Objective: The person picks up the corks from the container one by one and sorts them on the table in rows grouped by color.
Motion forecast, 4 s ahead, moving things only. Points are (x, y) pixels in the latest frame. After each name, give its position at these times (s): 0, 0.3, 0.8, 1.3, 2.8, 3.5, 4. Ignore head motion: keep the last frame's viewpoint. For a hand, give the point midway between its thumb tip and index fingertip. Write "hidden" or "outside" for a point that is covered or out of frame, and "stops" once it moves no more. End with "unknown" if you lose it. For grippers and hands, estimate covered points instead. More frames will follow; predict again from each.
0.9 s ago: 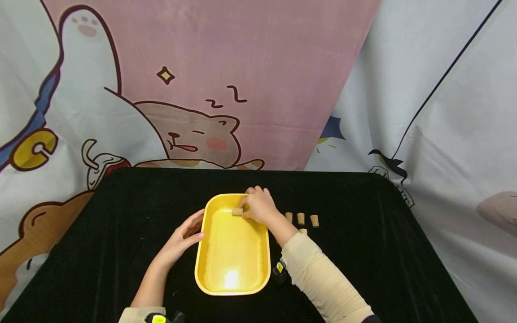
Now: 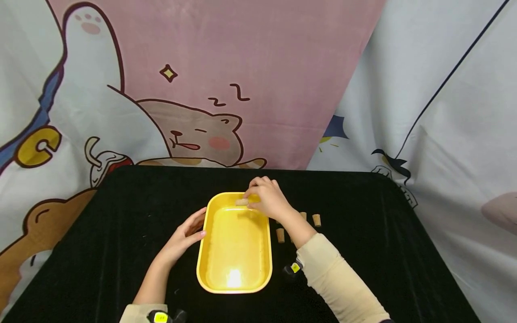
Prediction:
tan cork: (242, 202) (246, 201) (264, 207) (282, 214) (320, 235) stops
right hand: (251, 203) (255, 202) (272, 208) (291, 213) (326, 231) stops

